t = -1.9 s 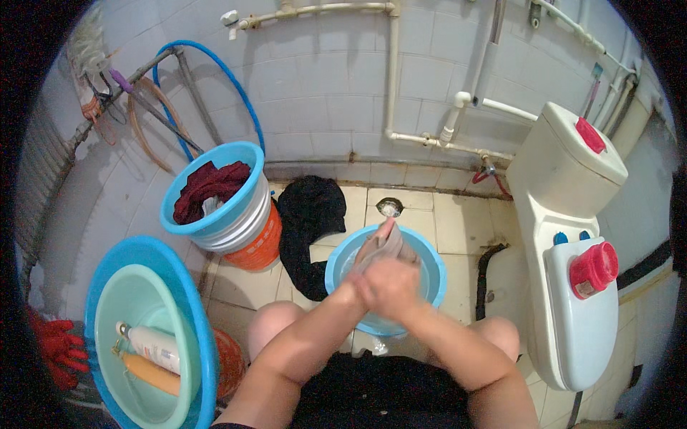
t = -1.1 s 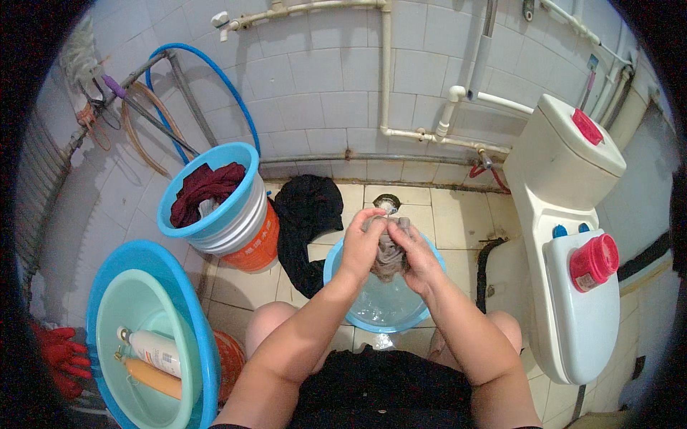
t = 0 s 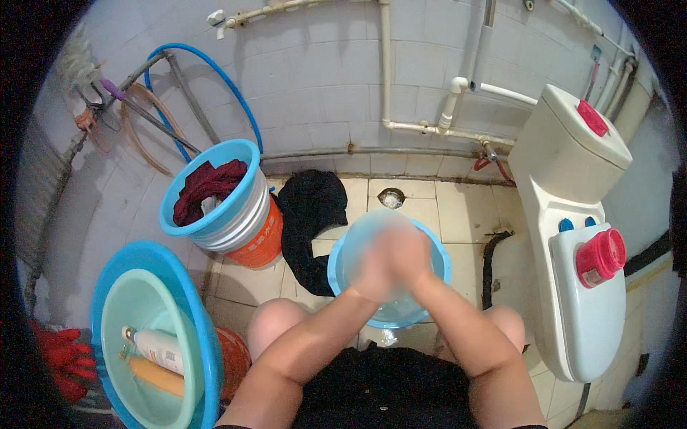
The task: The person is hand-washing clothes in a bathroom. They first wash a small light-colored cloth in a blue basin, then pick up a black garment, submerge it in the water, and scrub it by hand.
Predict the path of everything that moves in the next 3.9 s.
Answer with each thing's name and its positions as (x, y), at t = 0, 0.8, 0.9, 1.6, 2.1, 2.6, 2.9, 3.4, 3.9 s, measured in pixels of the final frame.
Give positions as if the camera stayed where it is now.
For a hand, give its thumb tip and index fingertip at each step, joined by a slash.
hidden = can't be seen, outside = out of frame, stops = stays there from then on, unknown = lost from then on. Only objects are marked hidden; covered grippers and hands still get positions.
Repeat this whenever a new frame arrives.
left hand: (391, 238)/(399, 236) (383, 229)/(394, 237) (390, 233)/(402, 240) (385, 215)/(403, 223) (393, 215)/(394, 227) (384, 207)/(389, 219) (371, 205)/(386, 215) (384, 222)/(396, 228) (385, 220)/(386, 214)
right hand: (382, 229)/(389, 230) (356, 285)/(368, 284) (377, 245)/(390, 250) (401, 219)/(402, 217) (401, 227)/(397, 233) (402, 213)/(403, 213) (395, 219)/(397, 213) (394, 224)/(392, 233) (433, 217)/(427, 204)

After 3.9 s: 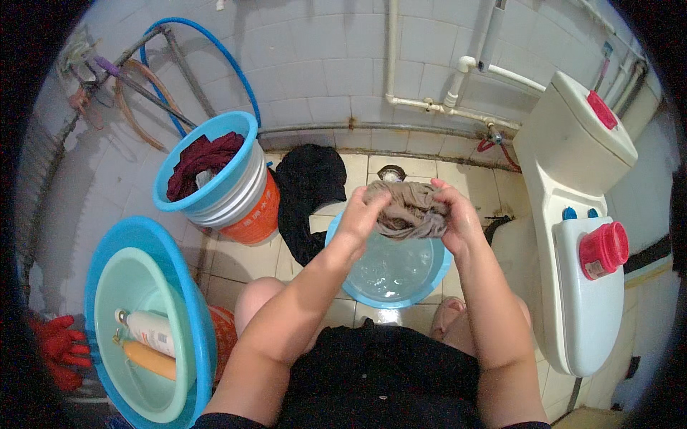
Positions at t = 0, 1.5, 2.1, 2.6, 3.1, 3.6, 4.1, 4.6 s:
small beige cloth: (407, 210) (386, 264) (385, 257) (384, 251) (376, 252) (395, 249) (379, 250) (402, 245)
left hand: (387, 195)/(387, 189) (376, 259)/(371, 254) (385, 239)/(392, 239) (374, 253)/(370, 239) (381, 226)/(382, 233) (390, 248)/(388, 238) (371, 232)/(375, 237) (392, 234)/(390, 234)
right hand: (437, 194)/(431, 181) (394, 263)/(394, 253) (375, 236)/(378, 239) (396, 257)/(403, 243) (374, 248)/(374, 252) (406, 244)/(415, 233) (376, 255)/(381, 242) (409, 233)/(414, 233)

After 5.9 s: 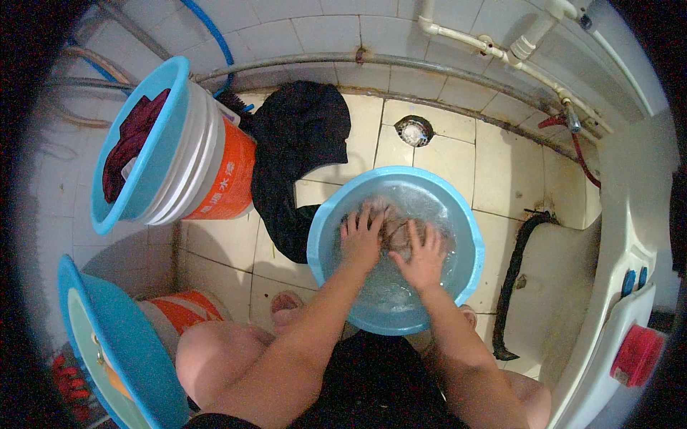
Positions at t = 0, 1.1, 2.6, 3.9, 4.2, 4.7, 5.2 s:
small beige cloth: (394, 230) (399, 232) (444, 229) (427, 264) (428, 271) (436, 248) hidden
left hand: (382, 235)/(381, 217) (379, 247)/(378, 228) (423, 185)/(438, 199) (398, 198)/(429, 212) (401, 211)/(432, 222) (400, 198)/(423, 194) (443, 221)/(442, 230)
right hand: (410, 249)/(418, 224) (409, 256)/(421, 226) (449, 237)/(445, 245) (454, 227)/(443, 236) (432, 234)/(433, 238) (463, 219)/(461, 220) (483, 248)/(455, 236)

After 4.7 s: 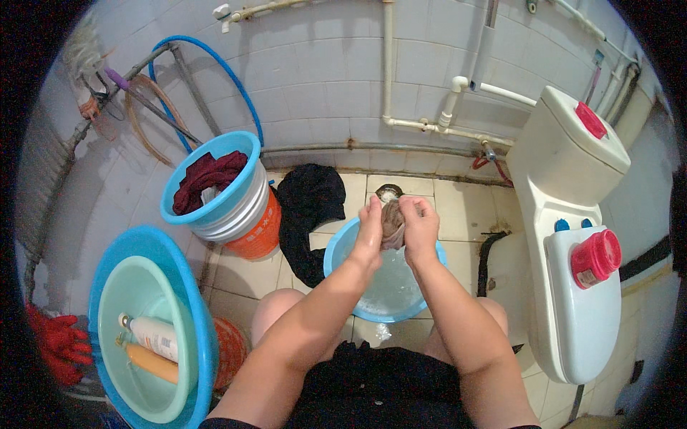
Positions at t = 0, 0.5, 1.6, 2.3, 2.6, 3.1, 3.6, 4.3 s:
small beige cloth: (393, 223) hidden (388, 224) (397, 246) (386, 264) (372, 279) (363, 271) (378, 270)
left hand: (371, 198)/(384, 203) (389, 201)/(393, 213) (374, 193)/(390, 200) (393, 222)/(385, 222) (379, 240)/(385, 237) (381, 238)/(377, 238) (373, 302)/(380, 284) (384, 257)/(387, 257)
right hand: (400, 201)/(401, 205) (411, 210)/(399, 212) (379, 225)/(398, 198) (401, 216)/(395, 220) (402, 230)/(400, 220) (392, 256)/(393, 254) (396, 295)/(390, 283) (400, 262)/(398, 271)

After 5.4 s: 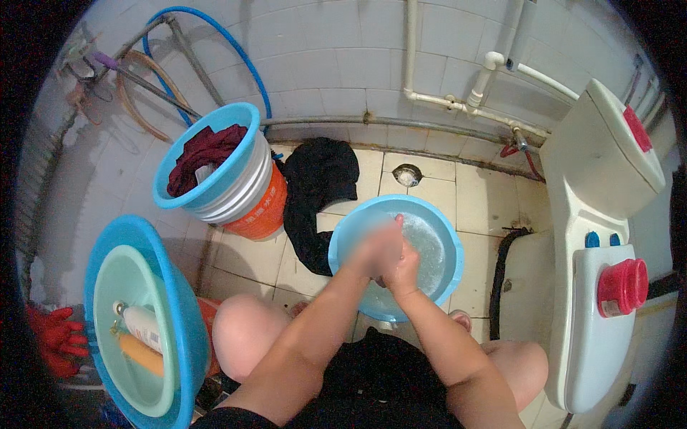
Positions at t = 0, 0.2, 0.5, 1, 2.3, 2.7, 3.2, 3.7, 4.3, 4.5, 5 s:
small beige cloth: (384, 262) (383, 262) (395, 239) (221, 119) (226, 138) stops
black garment: (316, 188) (316, 188) (316, 188) (316, 188) (306, 176) (291, 98) (355, 136) (389, 230) (397, 233) (398, 232) (403, 230)
left hand: (397, 222)/(404, 229) (391, 222)/(390, 228) (393, 223)/(395, 226) (216, 129)/(235, 126) (254, 122)/(263, 124) unknown
right hand: (380, 245)/(385, 241) (392, 233)/(391, 237) (409, 204)/(406, 205) (372, 211)/(367, 209) (375, 229)/(376, 222) (357, 233)/(401, 182) (415, 189)/(412, 182) (435, 237)/(439, 223) (406, 294)/(399, 279) (411, 291)/(402, 277) (442, 262)/(436, 249)

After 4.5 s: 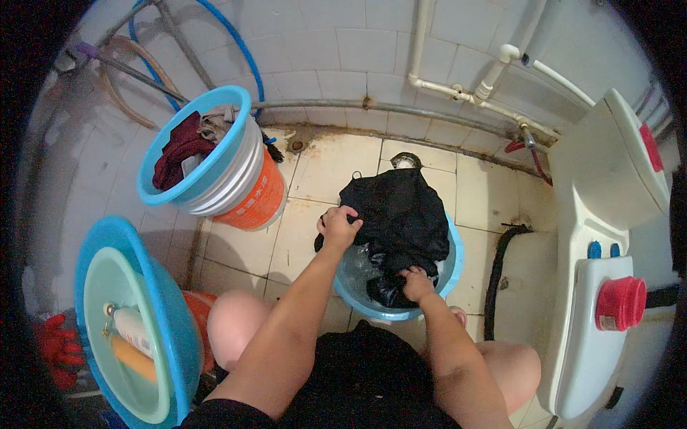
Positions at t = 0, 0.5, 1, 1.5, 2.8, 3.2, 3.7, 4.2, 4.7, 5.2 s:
black garment: (397, 225) (405, 227) (403, 235) (403, 231) (427, 230) (427, 246) (409, 243) (548, 146) (444, 148) (401, 251)
left hand: (361, 224)/(352, 211) (394, 190)/(396, 181) (382, 161)/(383, 141) (394, 201)/(403, 157) (326, 191)/(330, 183) (434, 269)/(421, 188) (393, 196)/(392, 159) unknown
right hand: (408, 286)/(400, 271) (444, 261)/(437, 247) (422, 249)/(437, 230) (399, 231)/(417, 212) (526, 223)/(523, 199) (469, 221)/(459, 203) (436, 267)/(451, 195) (421, 263)/(454, 193) (439, 238)/(448, 212) (455, 245)/(466, 228)

